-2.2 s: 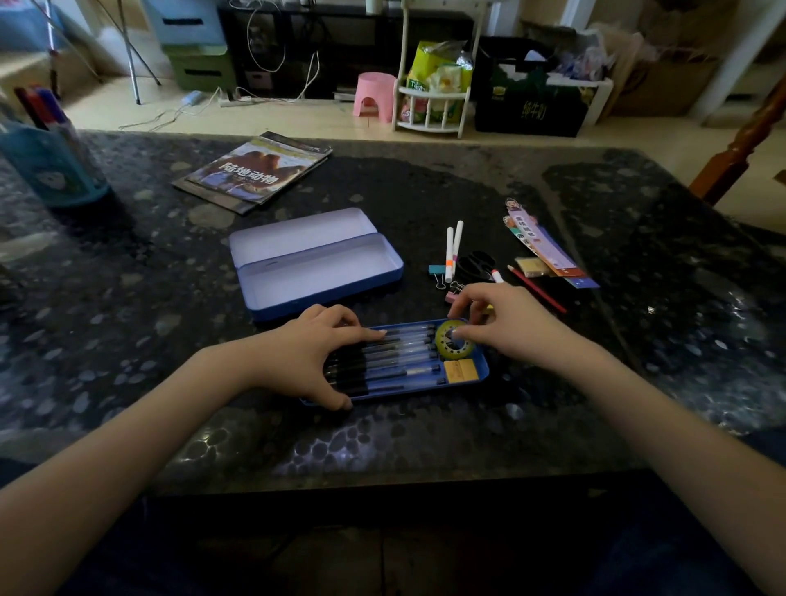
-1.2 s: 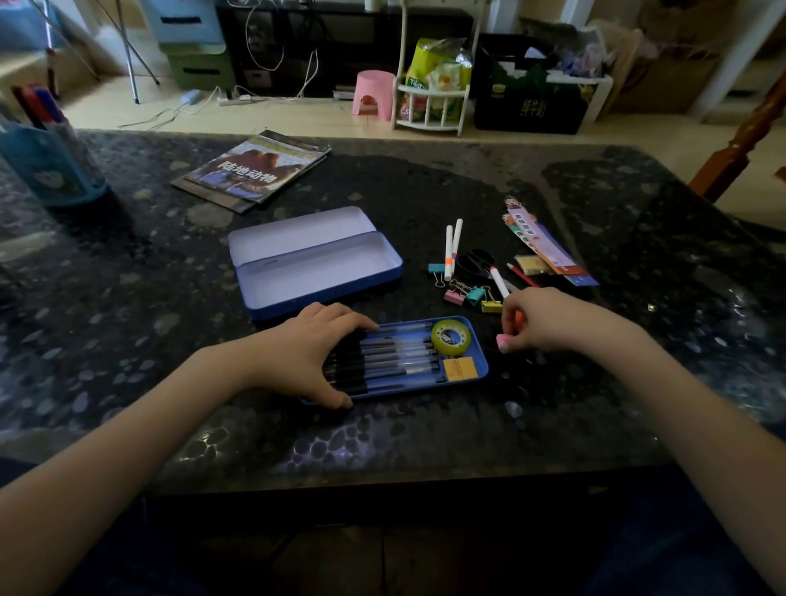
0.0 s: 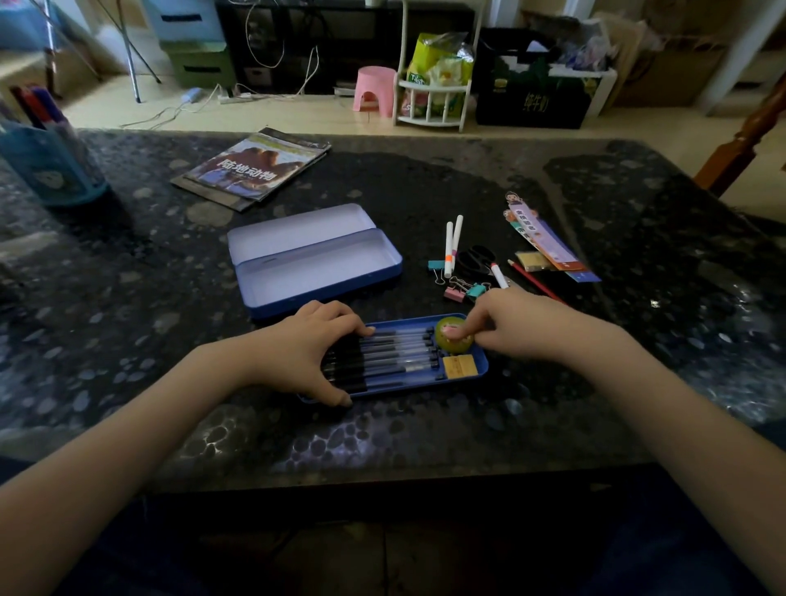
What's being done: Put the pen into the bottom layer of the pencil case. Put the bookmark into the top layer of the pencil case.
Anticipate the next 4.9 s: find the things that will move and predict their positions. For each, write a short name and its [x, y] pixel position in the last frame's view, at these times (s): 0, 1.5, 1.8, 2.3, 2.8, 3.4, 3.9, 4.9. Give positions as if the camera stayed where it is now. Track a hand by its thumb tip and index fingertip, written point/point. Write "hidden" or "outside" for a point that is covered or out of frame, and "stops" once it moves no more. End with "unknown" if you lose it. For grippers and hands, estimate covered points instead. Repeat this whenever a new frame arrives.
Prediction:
blue pen tray: [394, 358] [394, 358] [394, 358] [394, 358] [394, 358] [381, 357] [390, 328] [331, 247]
blue hinged pencil case: [314, 258] [314, 258] [314, 258] [314, 258] [314, 258] [314, 258] [310, 243] [331, 211]
small pink eraser: [451, 331] [389, 240] stops
red pencil: [536, 283] [536, 283] [509, 272] [376, 374] [353, 392] [321, 264] stops
left hand: [358, 398]/[380, 330] [358, 398]/[379, 327] [352, 388]/[372, 324] [344, 375]/[371, 325] [340, 374]/[370, 325] [323, 305]/[333, 290] [288, 282]/[288, 276] [302, 250]/[303, 243]
right hand: [457, 332]/[441, 335] [535, 298]/[528, 277] [539, 280]/[529, 274] [407, 374]/[379, 366] [387, 390]/[357, 378] [394, 396]/[390, 293] [408, 366]/[404, 281] [432, 199]/[416, 207]

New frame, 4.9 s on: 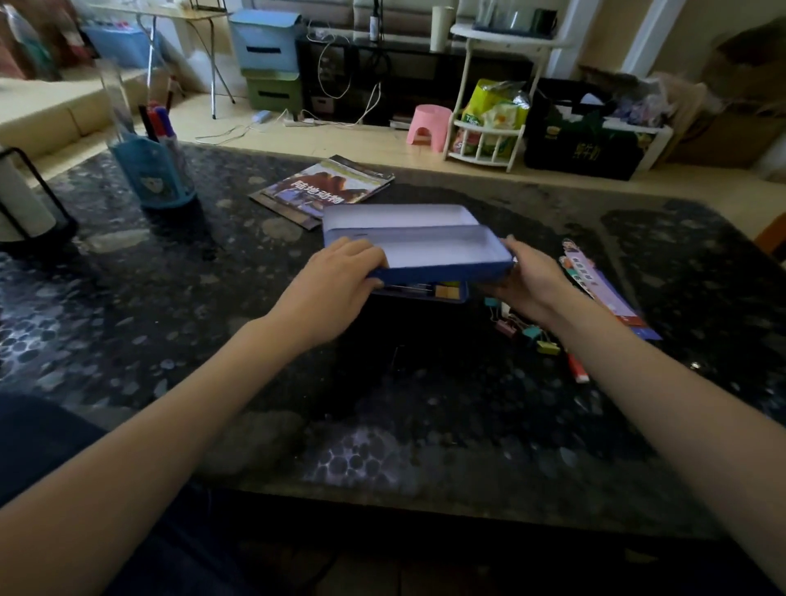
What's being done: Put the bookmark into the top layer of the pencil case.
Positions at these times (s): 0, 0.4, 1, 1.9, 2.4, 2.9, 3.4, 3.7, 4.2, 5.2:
blue hinged pencil case: [418, 245] [457, 304] [446, 366] [447, 374] stops
lilac bookmark: [598, 284] [598, 284] [598, 284] [598, 284] [598, 284] [603, 276] [496, 250] [385, 283] [438, 290] [430, 410]
orange bookmark: hidden hidden hidden hidden hidden hidden hidden hidden [410, 275] [314, 256]
blue-purple bookmark: hidden hidden hidden hidden hidden hidden hidden hidden [445, 413] [346, 341]
teal bookmark: hidden hidden hidden hidden hidden hidden hidden [352, 284] [392, 296] hidden
left hand: [378, 275]/[379, 269] [406, 294]/[405, 267] [357, 308]/[345, 319] [357, 315]/[338, 334] [363, 319]/[345, 340] [367, 316]/[349, 340] [435, 288]/[428, 308] [395, 291]/[422, 301] [429, 314]/[449, 317] [343, 264]/[339, 258]
right hand: [498, 240]/[480, 246] [509, 294]/[518, 277] [508, 360]/[500, 327] [548, 332]/[538, 312] [572, 309]/[563, 295] [609, 313]/[614, 296] [524, 285]/[513, 259] [412, 358]/[401, 319] [435, 343]/[435, 350] [469, 392]/[462, 392]

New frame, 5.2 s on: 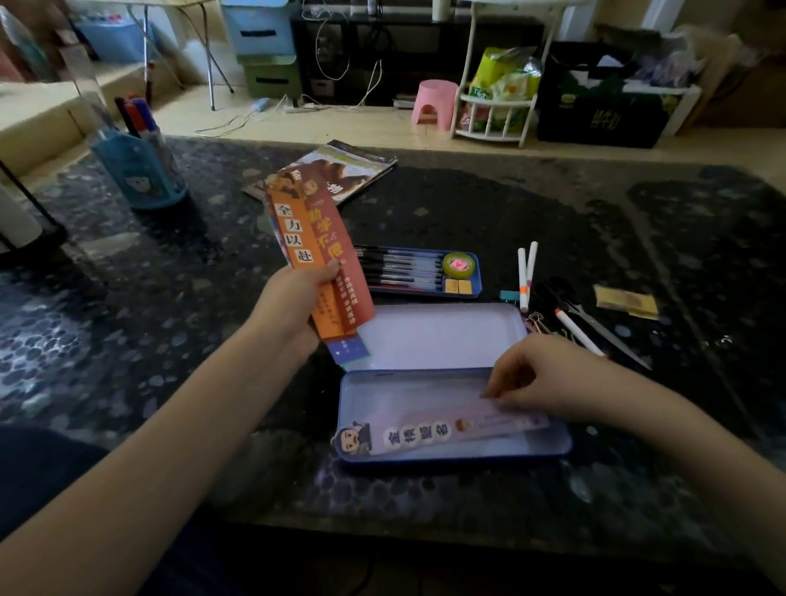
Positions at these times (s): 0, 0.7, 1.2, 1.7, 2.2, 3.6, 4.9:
lilac bookmark: [442, 430] [452, 449] [537, 444] [454, 449] [454, 449] hidden hidden
red bookmark with yellow lettering: [341, 252] [379, 263] [403, 287] [414, 295] [453, 328] [452, 440] [450, 441]
orange bookmark: [307, 256] [350, 254] [382, 267] [388, 280] [415, 303] [397, 278] [458, 312]
blue-purple bookmark: [348, 349] [352, 372] [349, 389] [351, 394] [372, 420] [363, 274] [403, 294]
left hand: [340, 264]/[336, 256] [373, 270]/[369, 261] [396, 286]/[394, 284] [408, 295]/[401, 290] [453, 333]/[440, 327] [395, 271]/[390, 287] [456, 323]/[443, 310]
right hand: [487, 404]/[479, 404] [504, 444]/[490, 423] [386, 520]/[347, 465] [455, 391]/[469, 404] [455, 334]/[472, 344] [463, 419]/[448, 417] [444, 340]/[435, 331]

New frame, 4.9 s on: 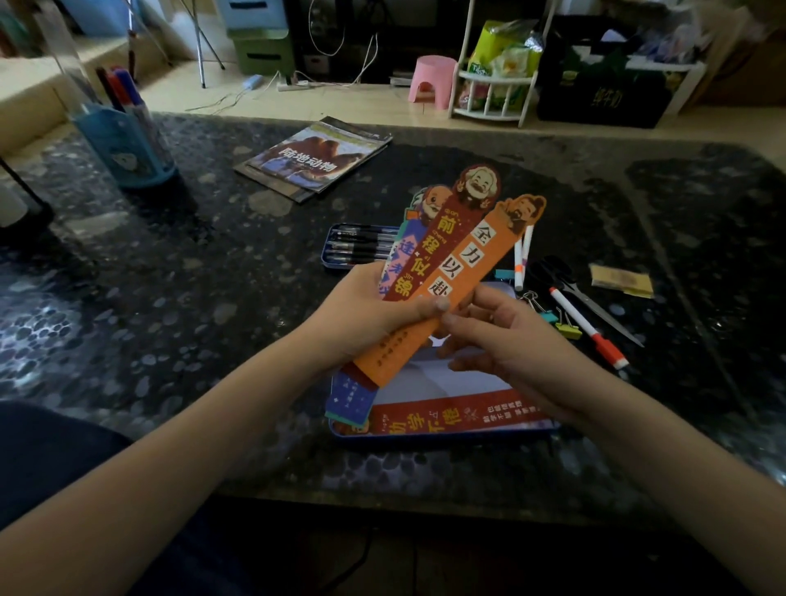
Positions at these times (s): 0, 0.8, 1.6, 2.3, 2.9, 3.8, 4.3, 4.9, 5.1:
orange bookmark: [450, 286] [464, 363] [440, 421] [445, 420] [445, 420] hidden hidden hidden hidden
dark red bookmark with old man figure: [430, 252] [355, 243] [392, 267] [456, 304] [471, 332] [432, 419] [432, 421] [457, 418] [457, 418]
blue-purple bookmark: [395, 270] [365, 357] [367, 257] [420, 308] [394, 290] [366, 262] [394, 297] [426, 321] [436, 328]
teal bookmark: hidden hidden hidden [394, 419] [363, 308] [343, 287] [364, 309] [392, 335] [398, 343]
left hand: [448, 299]/[436, 287] [361, 232]/[375, 243] [402, 258]/[399, 265] [432, 300]/[450, 310] [397, 258]/[394, 268] [365, 228]/[360, 246] [396, 262]/[388, 276] [430, 285]/[422, 298] [444, 296]/[437, 308]
right hand: [437, 316]/[427, 308] [471, 345]/[458, 348] [442, 403]/[451, 373] [430, 336]/[437, 313] [456, 331]/[461, 320] [430, 410]/[441, 394] [425, 416]/[441, 393] [444, 348]/[416, 346] [436, 334]/[420, 332]

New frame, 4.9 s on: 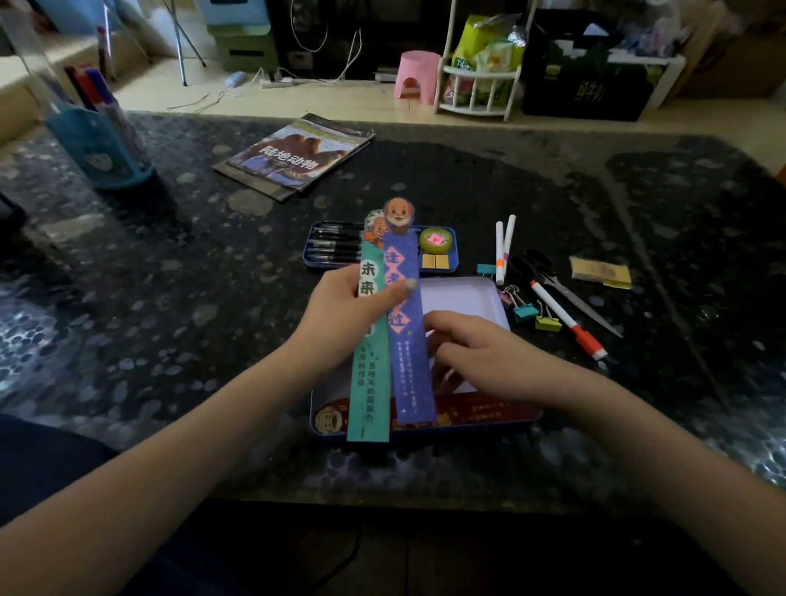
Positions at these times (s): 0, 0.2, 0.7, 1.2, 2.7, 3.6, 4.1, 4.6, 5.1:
blue-purple bookmark: [407, 317] [416, 323] [443, 374] [411, 415] [427, 413] [423, 415] hidden hidden hidden
teal bookmark: [372, 332] [377, 340] [326, 271] [334, 277] [360, 303] [424, 362] [419, 412] [420, 413] [429, 407]
left hand: [409, 281]/[402, 294] [422, 292]/[416, 304] [308, 196]/[325, 242] [320, 200]/[326, 252] [357, 228]/[367, 273] [380, 322]/[366, 334] [358, 404]/[353, 394] [347, 423]/[345, 393] [358, 387]/[344, 363]
right hand: [424, 343]/[396, 343] [415, 329]/[400, 329] [438, 359]/[437, 352] [409, 411]/[431, 395] [470, 406]/[476, 384] [455, 360]/[461, 356] [454, 403]/[458, 391] [456, 408]/[469, 389] [498, 317]/[504, 310]

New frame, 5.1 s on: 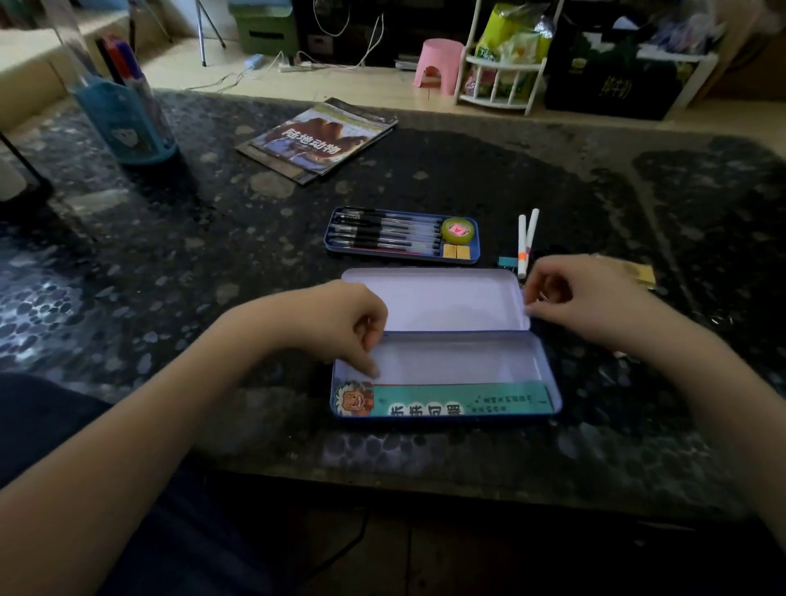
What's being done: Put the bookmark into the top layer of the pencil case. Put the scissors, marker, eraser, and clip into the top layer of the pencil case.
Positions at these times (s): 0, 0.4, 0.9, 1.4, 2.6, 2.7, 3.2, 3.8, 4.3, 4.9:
white marker with red cap: [599, 321] [607, 332] [661, 327] [647, 319] stops
black-handled scissors: [586, 282] [586, 282] [586, 282] [593, 281] [503, 287] [495, 285] [489, 373] [493, 374] [493, 381] [492, 384]
left hand: [377, 372]/[365, 347] [373, 340]/[343, 309] [371, 335]/[349, 306] [380, 336]/[350, 318] [451, 328]/[454, 336] [428, 317]/[433, 327] [432, 365]/[434, 352] [446, 381]/[452, 373] [443, 386]/[456, 374] [423, 315]/[427, 312]
right hand: [520, 310]/[527, 303] [577, 339]/[590, 317] [594, 315]/[592, 300] [584, 291]/[596, 285] [495, 273]/[489, 276] [524, 263]/[516, 264] [513, 370]/[553, 376] [526, 374]/[537, 363] [524, 384]/[534, 369] [563, 296]/[580, 296]

